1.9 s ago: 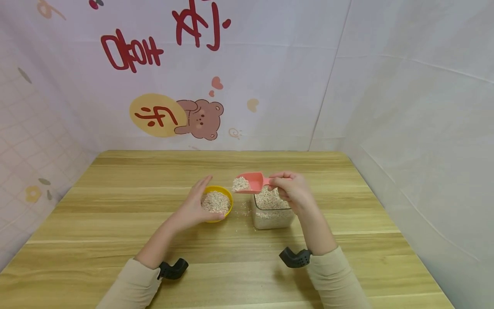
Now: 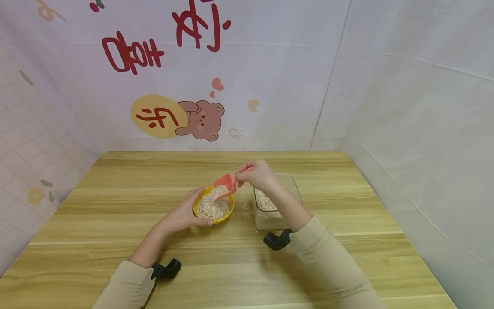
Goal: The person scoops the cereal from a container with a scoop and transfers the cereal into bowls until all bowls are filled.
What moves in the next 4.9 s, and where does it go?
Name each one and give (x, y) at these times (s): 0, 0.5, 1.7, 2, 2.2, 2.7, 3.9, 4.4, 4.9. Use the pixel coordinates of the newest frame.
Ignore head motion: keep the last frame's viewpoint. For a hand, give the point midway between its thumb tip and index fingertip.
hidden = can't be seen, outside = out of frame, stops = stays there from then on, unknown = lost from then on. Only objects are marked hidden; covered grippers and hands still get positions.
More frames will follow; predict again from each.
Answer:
pink plastic scoop: (227, 185) (229, 182) (233, 187) (240, 185) (246, 184) (261, 180) (276, 190) (275, 194) (274, 196)
right hand: (236, 179) (236, 175) (249, 182) (258, 181) (265, 181) (281, 178) (294, 186) (290, 187) (288, 190)

